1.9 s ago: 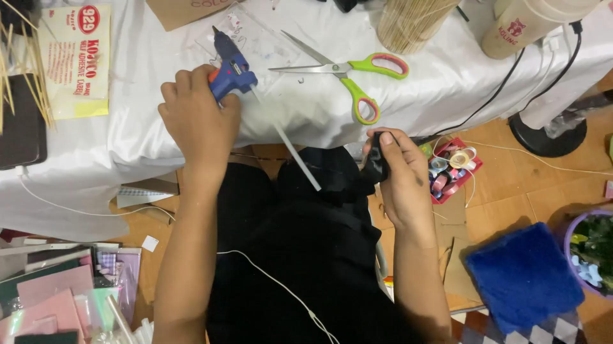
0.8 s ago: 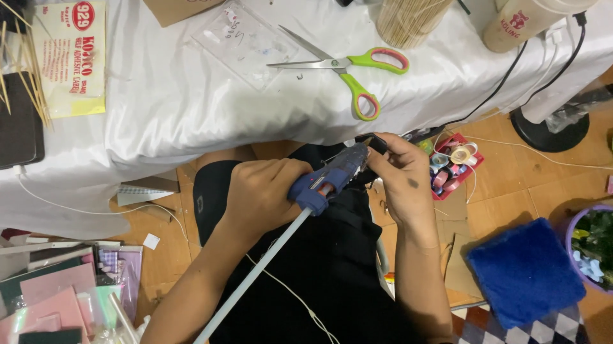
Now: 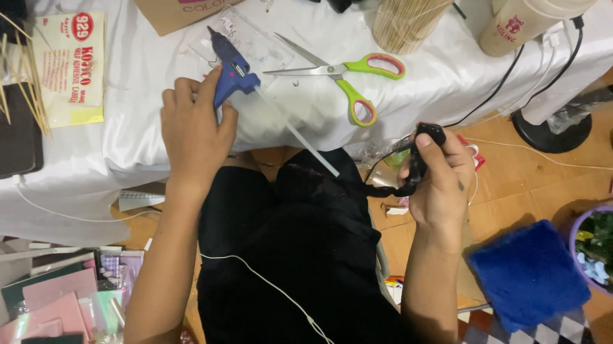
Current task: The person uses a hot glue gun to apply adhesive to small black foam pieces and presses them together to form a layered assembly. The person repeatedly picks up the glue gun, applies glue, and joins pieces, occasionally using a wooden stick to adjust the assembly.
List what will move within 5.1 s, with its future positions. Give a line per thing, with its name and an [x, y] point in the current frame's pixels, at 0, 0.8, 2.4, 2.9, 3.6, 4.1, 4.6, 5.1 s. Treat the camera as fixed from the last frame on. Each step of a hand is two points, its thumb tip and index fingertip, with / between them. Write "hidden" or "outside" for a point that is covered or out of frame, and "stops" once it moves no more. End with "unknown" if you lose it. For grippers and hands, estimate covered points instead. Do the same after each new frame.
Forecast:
chain of black petals: [414, 170] [365, 178] [354, 238] [395, 219] [362, 172] [334, 191] [333, 191] [299, 145]
black folded petal: hidden [332, 1] [286, 135] hidden hidden hidden hidden [329, 4]
black folded petal: hidden hidden hidden hidden [331, 107] [341, 142] [343, 140] [286, 88]
left hand: [224, 104]/[218, 74] [335, 10]/[340, 4] [244, 163]/[263, 149] unknown
right hand: [423, 136]/[421, 134] [359, 165]/[354, 160] [348, 231]/[341, 226] [399, 201]/[402, 193] [358, 160]/[356, 141] [344, 165]/[341, 158] [346, 164]/[342, 153] [301, 109]/[311, 130]

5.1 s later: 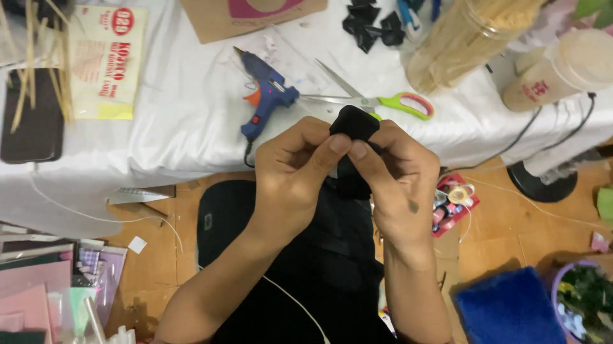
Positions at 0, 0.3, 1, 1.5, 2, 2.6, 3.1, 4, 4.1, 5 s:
blue hot glue gun: [267, 89] [267, 89] [267, 89] [267, 89] [267, 89] [258, 73] [225, 99] [246, 124] [245, 124] [250, 127]
chain of black petals: [351, 178] [248, 139] [174, 57] [142, 82] [140, 65] stops
black folded petal: [364, 36] [364, 36] [364, 36] [364, 36] [362, 23] [338, 85] [319, 98] [320, 105] stops
black folded petal: [354, 124] [217, 66] [68, 106] [99, 130] [84, 133] stops
left hand: [344, 139]/[335, 157] [190, 81]/[191, 99] [37, 83]/[25, 70] [118, 106]/[141, 146] [195, 70]/[187, 106] [263, 98]/[255, 88] [242, 103]/[247, 112] [258, 123]/[239, 133] [258, 122]/[238, 135] [261, 120]/[244, 133]
right hand: [354, 142]/[360, 163] [215, 191]/[229, 122] [225, 10]/[225, 14] [201, 44]/[176, 36] [377, 17]/[354, 0] [329, 57]/[332, 58] [310, 65]/[310, 60] [309, 87]/[313, 69] stops

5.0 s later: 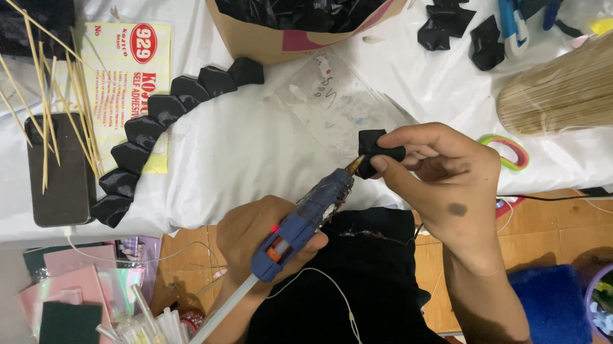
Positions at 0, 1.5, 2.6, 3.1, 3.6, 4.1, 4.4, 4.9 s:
blue hot glue gun: [304, 223] [307, 227] [322, 150] [329, 111] stops
black folded petal: [376, 151] [369, 153] [425, 147] [413, 215] outside outside outside outside
left hand: [325, 240]/[295, 225] [330, 241]/[290, 231] [329, 167]/[296, 154] [399, 263]/[384, 223] outside outside outside outside
right hand: [377, 159]/[385, 143] [370, 161]/[377, 146] [429, 151]/[433, 130] [412, 211]/[427, 187] outside outside outside outside/[403, 343]

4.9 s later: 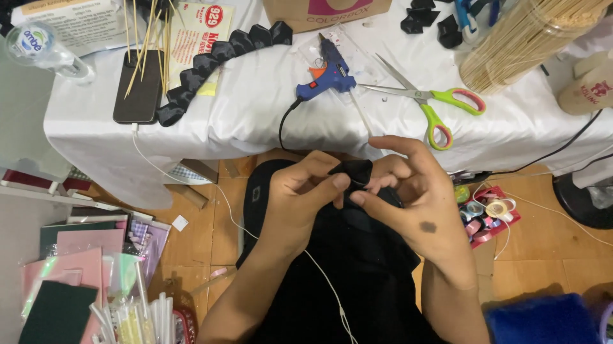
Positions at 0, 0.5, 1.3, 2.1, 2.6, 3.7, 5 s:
chain of black petals: [211, 59] [211, 59] [211, 59] [211, 59] [211, 59] [211, 59] [399, 188]
black folded petal: [353, 175] [359, 175] [356, 170] [360, 179] [360, 178] [421, 183] [441, 166]
left hand: [346, 177]/[345, 187] [346, 177]/[347, 189] [357, 182]/[352, 196] [348, 183]/[346, 190] [358, 192]/[354, 181] [160, 109]/[169, 152] [361, 103]/[350, 123]
right hand: [352, 198]/[370, 143] [352, 187]/[356, 148] [365, 185]/[384, 155] [375, 182]/[387, 175] [374, 185]/[375, 165] [417, 179]/[416, 172] [440, 174]/[429, 178]

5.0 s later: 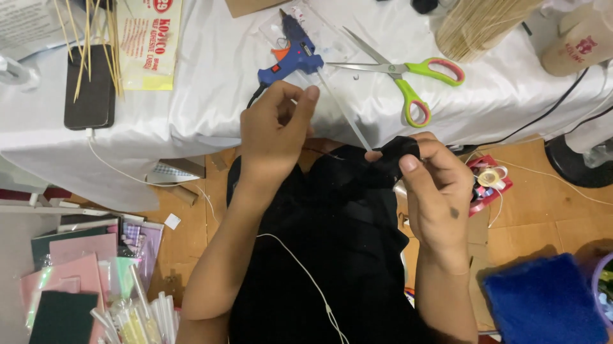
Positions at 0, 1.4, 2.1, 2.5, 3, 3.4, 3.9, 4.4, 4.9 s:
blue hot glue gun: [296, 51] [332, 154] [359, 188] [356, 186] [357, 183] [359, 183] [333, 172] [252, 64] [248, 70]
chain of black petals: [380, 169] [395, 183] [399, 186] [401, 184] [397, 187] [399, 185] [408, 184] [413, 181] [390, 178]
black folded petal: [406, 148] [410, 149] [416, 148] [416, 143] [412, 148] [414, 147] [425, 143] [442, 130] [409, 146]
left hand: [316, 88]/[310, 110] [325, 187]/[327, 185] [349, 207]/[339, 189] [348, 206]/[336, 184] [348, 207]/[335, 184] [348, 202]/[334, 186] [333, 197]/[318, 173] [251, 91]/[240, 64] [392, 163]/[387, 166]
right hand: [406, 157]/[395, 163] [401, 150]/[395, 152] [403, 151]/[399, 148] [407, 148]/[403, 148] [398, 151]/[394, 150] [401, 151]/[395, 150] [425, 146]/[410, 145] [457, 131]/[431, 117] [410, 148]/[401, 123]

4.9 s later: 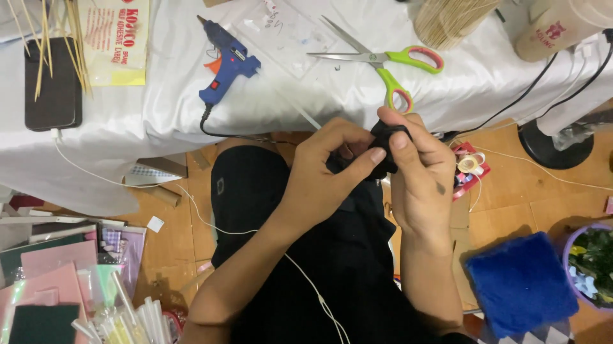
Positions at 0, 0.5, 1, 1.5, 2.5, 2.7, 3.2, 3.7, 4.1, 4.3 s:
chain of black petals: [376, 167] [344, 157] [337, 164] [343, 177] [344, 171] [344, 171] [341, 175] [332, 174] [325, 171] [319, 173]
black folded petal: [394, 135] [415, 125] [403, 139] [391, 135] [357, 126] [353, 127] [347, 131] [330, 132] [325, 128] [319, 132]
left hand: [378, 152]/[373, 155] [330, 135]/[331, 123] [326, 139]/[331, 131] [341, 150]/[349, 144] [331, 154]/[340, 142] [336, 151]/[343, 143] [330, 149]/[336, 153] [327, 149]/[314, 171] [329, 140]/[327, 157] [322, 145]/[322, 159]
right hand: [395, 136]/[385, 112] [424, 138]/[417, 120] [411, 141]/[401, 135] [378, 171]/[401, 114] [356, 173]/[365, 125] [352, 173]/[356, 127] [354, 167]/[347, 132] [370, 183]/[388, 124] [401, 157]/[386, 157] [393, 165]/[373, 155]

